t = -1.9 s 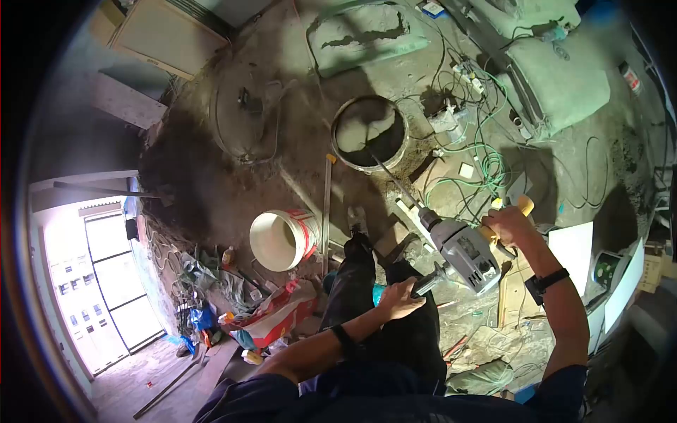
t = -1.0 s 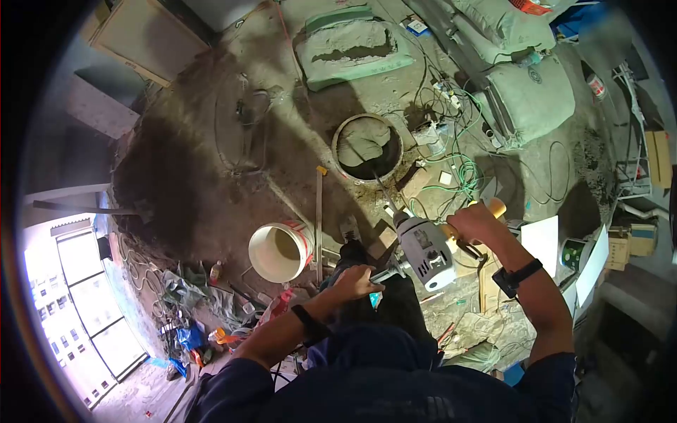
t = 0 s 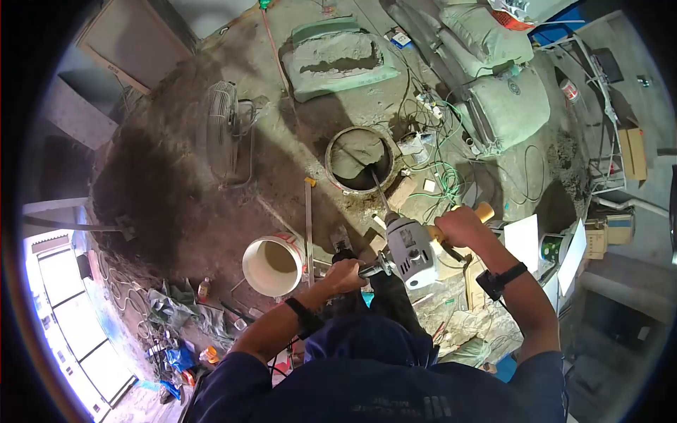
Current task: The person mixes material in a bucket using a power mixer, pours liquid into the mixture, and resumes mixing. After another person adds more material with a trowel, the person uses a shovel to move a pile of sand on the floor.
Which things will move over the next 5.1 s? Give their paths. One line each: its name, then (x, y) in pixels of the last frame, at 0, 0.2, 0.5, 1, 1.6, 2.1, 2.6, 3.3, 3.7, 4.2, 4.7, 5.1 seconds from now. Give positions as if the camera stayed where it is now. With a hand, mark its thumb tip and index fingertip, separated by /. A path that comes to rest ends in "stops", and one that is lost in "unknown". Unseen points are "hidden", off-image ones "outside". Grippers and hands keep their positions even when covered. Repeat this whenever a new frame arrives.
power mixer with yellow handle: (406, 245) (402, 245) (397, 245) (387, 252) (395, 265) (402, 270) (408, 268) (429, 255) (438, 251) (450, 244) (459, 242) (458, 239)
left hand: (365, 283)/(363, 267) (362, 282)/(360, 267) (356, 278)/(356, 268) (349, 276)/(349, 269) (364, 284)/(362, 280) (371, 287)/(370, 284) (378, 288)/(376, 283) (405, 286)/(399, 279) (418, 282)/(412, 276) (437, 279)/(427, 273) (449, 280)/(436, 275) (445, 283)/(429, 275)
right hand: (447, 236)/(446, 230) (441, 235)/(441, 229) (438, 240)/(436, 231) (422, 255)/(420, 245) (424, 263)/(423, 258) (430, 265)/(428, 261) (435, 262)/(434, 259) (455, 249)/(450, 244) (458, 242)/(455, 239) (466, 232)/(463, 230) (475, 230)/(472, 227) (480, 228)/(476, 224)

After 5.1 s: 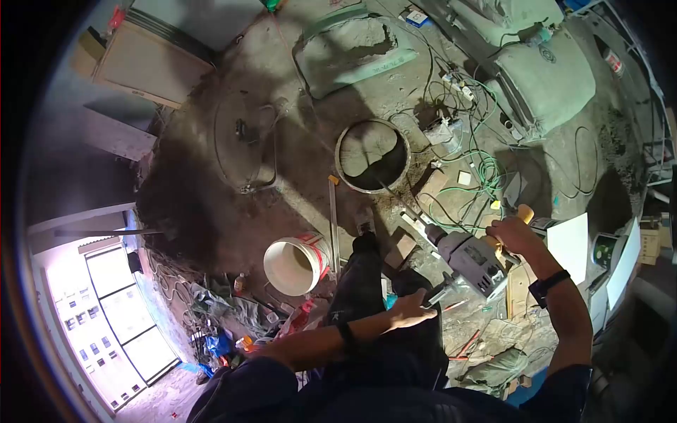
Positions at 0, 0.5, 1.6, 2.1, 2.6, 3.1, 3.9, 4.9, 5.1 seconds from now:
power mixer with yellow handle: (465, 256) (399, 248) (368, 216) (345, 204) (354, 218) (362, 239) (352, 238) (364, 231) (373, 235)
left hand: (436, 312)/(424, 297) (349, 300)/(345, 286) (331, 271)/(334, 259) (326, 265)/(330, 254) (315, 268)/(319, 253) (301, 267)/(303, 251) (281, 247)/(285, 235) (302, 254)/(305, 239) (319, 270)/(320, 256)
right hand: (498, 241)/(493, 235) (453, 242)/(449, 230) (407, 182)/(408, 179) (367, 155)/(368, 155) (397, 188)/(396, 185) (416, 239)/(420, 232) (405, 245)/(405, 238) (417, 232)/(416, 224) (422, 223)/(421, 220)

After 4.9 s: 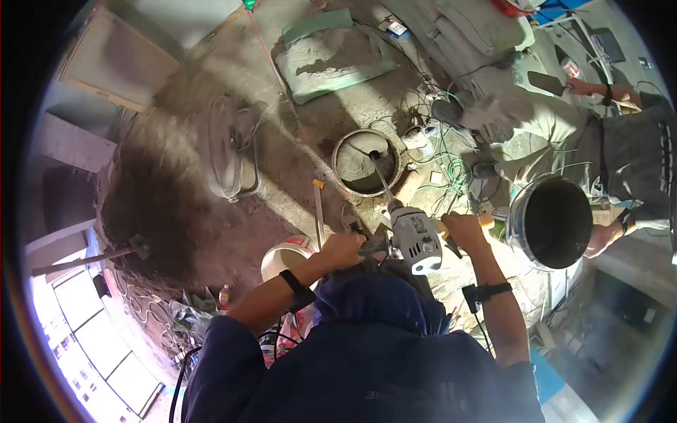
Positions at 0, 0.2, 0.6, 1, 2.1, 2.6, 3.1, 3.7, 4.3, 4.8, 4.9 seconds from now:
power mixer with yellow handle: (413, 233) (416, 235) (425, 245) (430, 245) (411, 232) (411, 233) (416, 230) stops
white and red water bucket: (286, 260) (286, 260) (286, 260) (286, 260) (286, 260) (288, 264) (290, 241) (308, 234) (308, 238) (311, 234) (311, 233)
left hand: (361, 258)/(359, 245) (372, 269)/(368, 257) (391, 279)/(387, 267) (401, 274)/(399, 264) (314, 291)/(310, 292) (297, 293)/(292, 287) (286, 271)/(280, 271) (295, 257)/(287, 258) (296, 259)/(287, 261) (297, 254)/(290, 258) (297, 253)/(290, 257)
right hand: (448, 230)/(448, 224) (451, 223)/(450, 221) (456, 252)/(457, 238) (433, 270)/(436, 251) (421, 253)/(424, 236) (422, 253)/(425, 235) (424, 254)/(430, 235) stops

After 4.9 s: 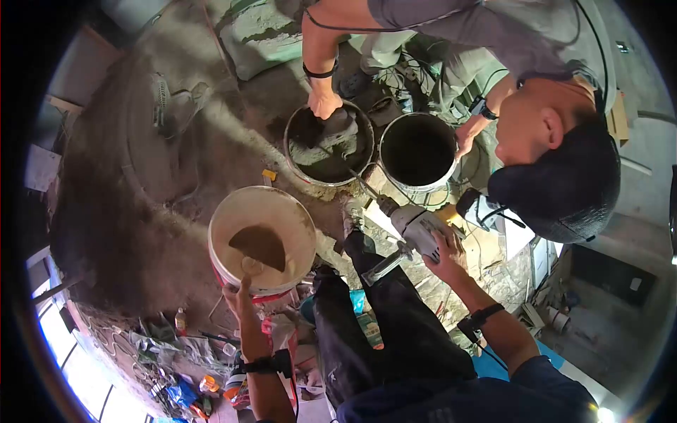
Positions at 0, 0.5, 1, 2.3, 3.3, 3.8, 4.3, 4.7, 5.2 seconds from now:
white and red water bucket: (261, 243) (264, 239) (265, 238) (281, 199) (271, 234) (274, 226) stops
left hand: (245, 275)/(237, 281) (244, 271)/(239, 277) (246, 271)/(240, 275) (270, 226)/(256, 231) (260, 267)/(249, 272) (261, 258)/(250, 263) stops

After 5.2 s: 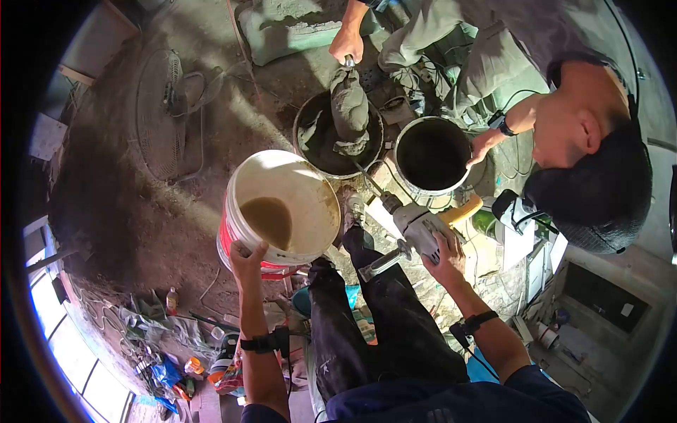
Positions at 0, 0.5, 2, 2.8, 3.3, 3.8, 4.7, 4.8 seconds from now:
white and red water bucket: (279, 213) (279, 209) (283, 205) (324, 161) (334, 156) (333, 157) (345, 154) (341, 156)
left hand: (263, 242)/(252, 244) (265, 241)/(253, 243) (267, 230)/(254, 232) (308, 152)/(273, 156) (318, 145)/(280, 148) (318, 144)/(280, 148) (324, 143)/(289, 149) (317, 146)/(287, 154)

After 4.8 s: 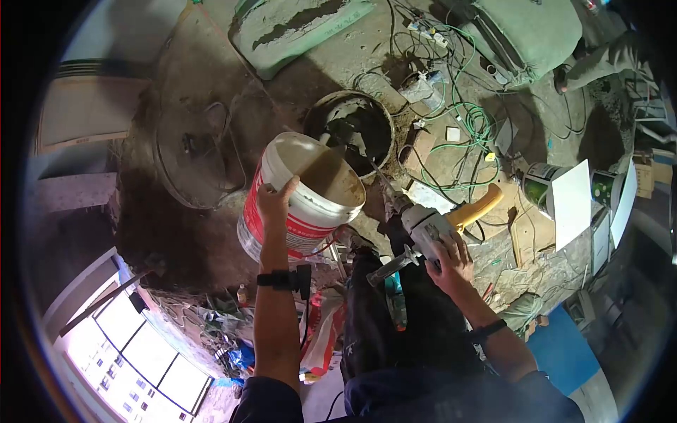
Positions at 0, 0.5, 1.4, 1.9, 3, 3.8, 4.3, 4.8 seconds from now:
power mixer with yellow handle: (425, 226) (411, 235) hidden hidden hidden hidden hidden hidden
white and red water bucket: (299, 198) (277, 225) (246, 302) (224, 329) hidden hidden hidden hidden
long wooden-handled shovel with red collar: (111, 295) (111, 295) (111, 295) (111, 295) (137, 293) (144, 307) (148, 315) (162, 339)
left hand: (296, 179)/(278, 187) (279, 238)/(273, 236) (275, 311)/(278, 309) (194, 321)/(202, 321) (142, 275)/(144, 275) unknown
right hand: (431, 262)/(436, 242) (425, 265)/(426, 246) (289, 265)/(281, 240) (132, 261)/(126, 251) (126, 329)/(126, 316) unknown

